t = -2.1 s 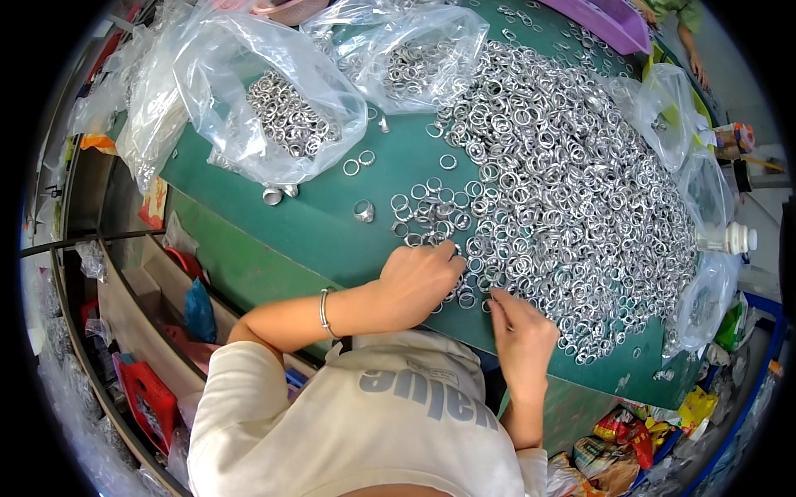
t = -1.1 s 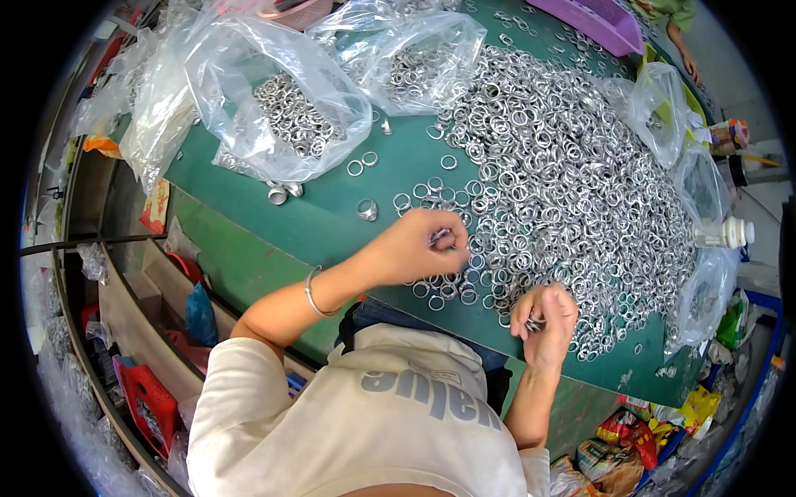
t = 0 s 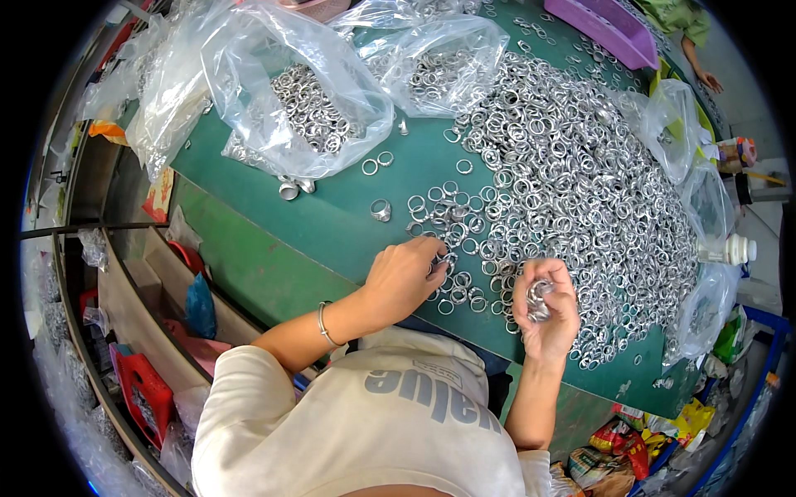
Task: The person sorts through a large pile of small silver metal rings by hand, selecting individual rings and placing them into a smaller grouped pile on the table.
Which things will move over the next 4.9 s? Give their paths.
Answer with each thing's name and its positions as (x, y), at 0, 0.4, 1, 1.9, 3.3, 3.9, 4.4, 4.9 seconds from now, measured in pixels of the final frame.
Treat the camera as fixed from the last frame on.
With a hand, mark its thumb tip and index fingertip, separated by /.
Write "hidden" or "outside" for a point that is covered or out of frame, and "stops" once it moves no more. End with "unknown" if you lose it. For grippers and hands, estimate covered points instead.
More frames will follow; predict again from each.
handful of silver rings: (437, 262) (414, 259) (430, 251) (451, 270) (400, 262) (416, 288) (418, 288) (404, 273)
handful of silver rings: (539, 301) (529, 300) (517, 299) (512, 309) hidden (514, 314) hidden hidden
left hand: (444, 265)/(437, 257) (433, 261)/(441, 254) (454, 254)/(455, 254) (462, 274)/(453, 269) (396, 248)/(396, 260) (433, 298)/(435, 283) (432, 294)/(432, 277) (418, 277)/(419, 268)
right hand: (544, 279)/(539, 271) (479, 297)/(483, 287) (493, 289)/(496, 277) (488, 297)/(488, 291) (476, 302)/(486, 292) (513, 287)/(505, 280) (503, 277)/(510, 278) (496, 281)/(499, 273)

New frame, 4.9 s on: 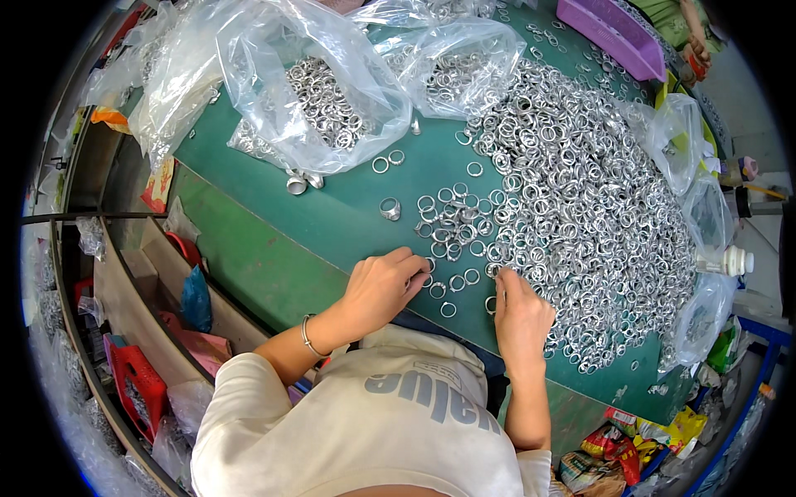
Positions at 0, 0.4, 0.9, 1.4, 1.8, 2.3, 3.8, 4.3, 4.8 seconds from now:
chunky silver signet ring: (391, 209) (391, 209) (391, 209) (391, 209) (391, 209) (391, 209) (391, 209) (374, 193) (347, 187)
handful of silver rings: (411, 273) (399, 259) (422, 275) (424, 271) (430, 260) (400, 261) (379, 235) (359, 217) (332, 214)
left hand: (423, 277)/(425, 269) (420, 270)/(424, 268) (426, 264)/(438, 272) (440, 269)/(446, 270) (451, 265)/(451, 251) (433, 268)/(436, 266) (403, 227)/(400, 207) (377, 208)/(369, 192) (347, 201)/(340, 189)
right hand: (500, 283)/(503, 276) (497, 282)/(498, 275) (535, 283)/(527, 278) (527, 283)/(518, 284) (497, 286)/(498, 275) (528, 288)/(521, 289) (473, 243)/(476, 228) (473, 242)/(473, 228) (474, 246)/(481, 245)

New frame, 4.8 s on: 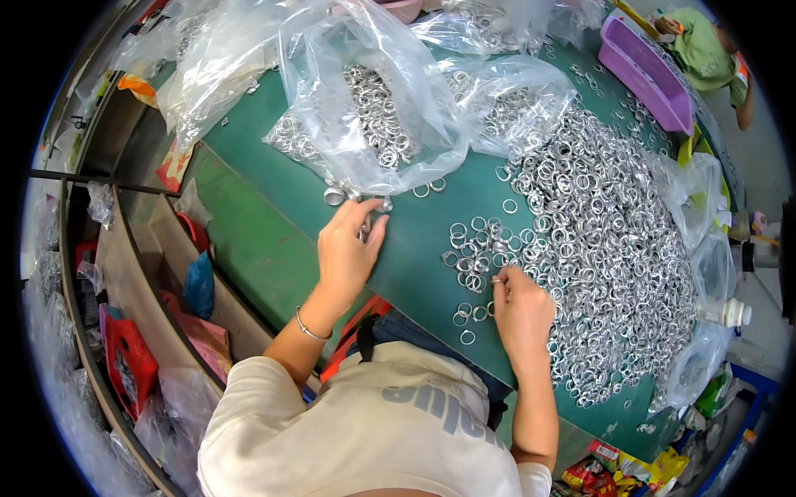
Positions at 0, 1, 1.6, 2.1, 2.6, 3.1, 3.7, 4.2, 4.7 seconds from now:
handful of silver rings: (364, 229) hidden hidden (455, 241) (490, 284) (511, 305) (362, 112) hidden hidden
handful of silver rings: hidden (516, 280) hidden hidden (543, 283) (511, 305) hidden hidden hidden
left hand: (381, 218)/(376, 205) (457, 237)/(457, 220) (493, 229)/(494, 223) (471, 218)/(488, 231) (488, 245)/(524, 257) (518, 266)/(542, 273) (343, 94)/(357, 80) (459, 198)/(447, 149) (491, 303)/(521, 263)
right hand: (498, 278)/(504, 277) (506, 269)/(512, 267) (517, 235)/(523, 233) (508, 247)/(514, 245) (527, 268)/(532, 273) (506, 283)/(507, 274) (518, 313)/(519, 305) (561, 365)/(579, 354) (538, 343)/(566, 320)

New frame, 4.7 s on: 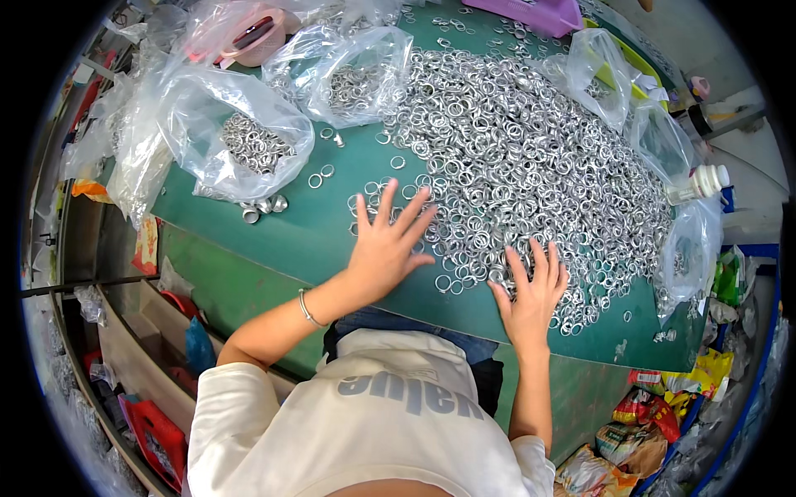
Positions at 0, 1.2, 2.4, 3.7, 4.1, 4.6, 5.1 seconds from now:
left hand: (426, 261)/(434, 211) (445, 293)/(468, 279) (448, 293)/(460, 270) (518, 297)/(533, 284) (518, 286)/(524, 279) (501, 285)/(507, 277) (521, 279)/(523, 276)
right hand: (492, 284)/(509, 250) (510, 266)/(518, 258) (515, 288)/(511, 282) (596, 321)/(596, 304) (563, 321)/(551, 318) (599, 335)/(585, 341) (543, 319)/(550, 322)

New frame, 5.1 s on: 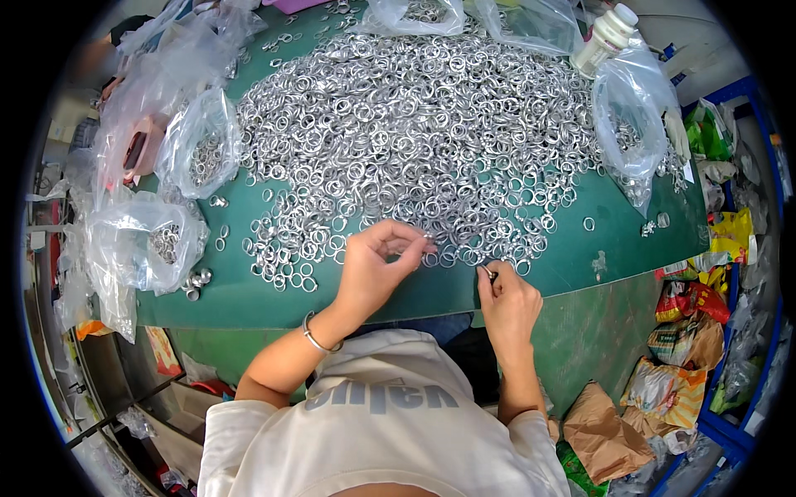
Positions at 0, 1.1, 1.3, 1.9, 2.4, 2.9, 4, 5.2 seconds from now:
handful of silver rings: hidden (568, 293) (577, 276) (580, 281) (575, 278) (570, 274) (582, 263) (571, 266)
handful of silver rings: (393, 256) (481, 264) (470, 252) hidden hidden hidden hidden hidden
left hand: (420, 243)/(420, 239) (486, 262)/(500, 252) (477, 255)/(494, 240) (511, 255)/(517, 242) (506, 226)/(511, 210) (498, 281)/(502, 265) (484, 281)/(491, 265) (493, 258)/(502, 242)
right hand: (485, 269)/(493, 269) (596, 264)/(580, 259) (563, 251)/(561, 248) (583, 260)/(580, 255) (545, 245)/(550, 242) (583, 241)/(577, 254) (563, 240)/(555, 236) (551, 254)/(546, 252)

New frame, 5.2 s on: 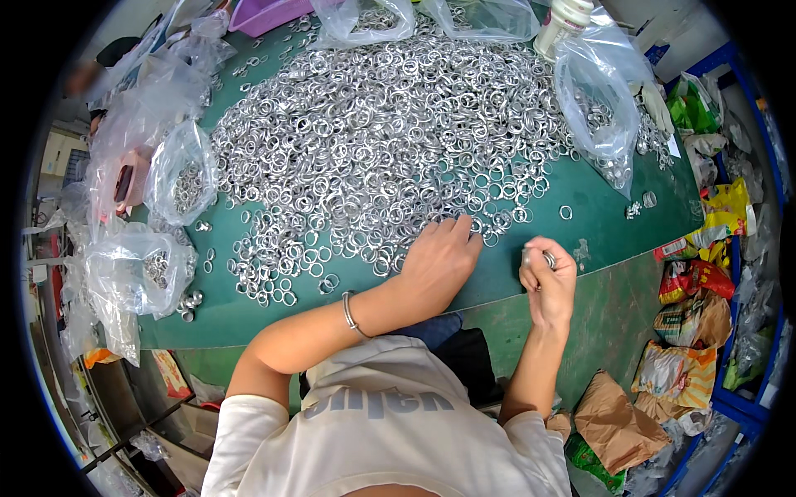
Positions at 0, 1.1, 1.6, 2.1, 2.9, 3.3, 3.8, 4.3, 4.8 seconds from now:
handful of silver rings: (549, 260) (535, 256) (523, 255) (500, 244) (507, 230) (535, 243) (519, 245) (531, 259) (492, 262)
handful of silver rings: hidden (439, 267) (424, 243) (409, 218) (409, 217) (408, 217) (415, 295) (424, 261) (435, 223)
left hand: (468, 258)/(475, 242) (462, 264)/(464, 253) (473, 233)/(467, 233) (429, 209)/(431, 213) (383, 186)/(401, 171) (414, 201)/(433, 192) (441, 263)/(456, 271) (456, 243)/(463, 235) (457, 197)/(455, 216)
right hand: (526, 249)/(521, 248) (508, 245)/(514, 248) (532, 223)/(519, 232) (485, 237)/(496, 230) (495, 219)/(499, 211) (531, 213)/(522, 199) (493, 235)/(496, 233) (543, 232)/(526, 225) (475, 253)/(478, 241)

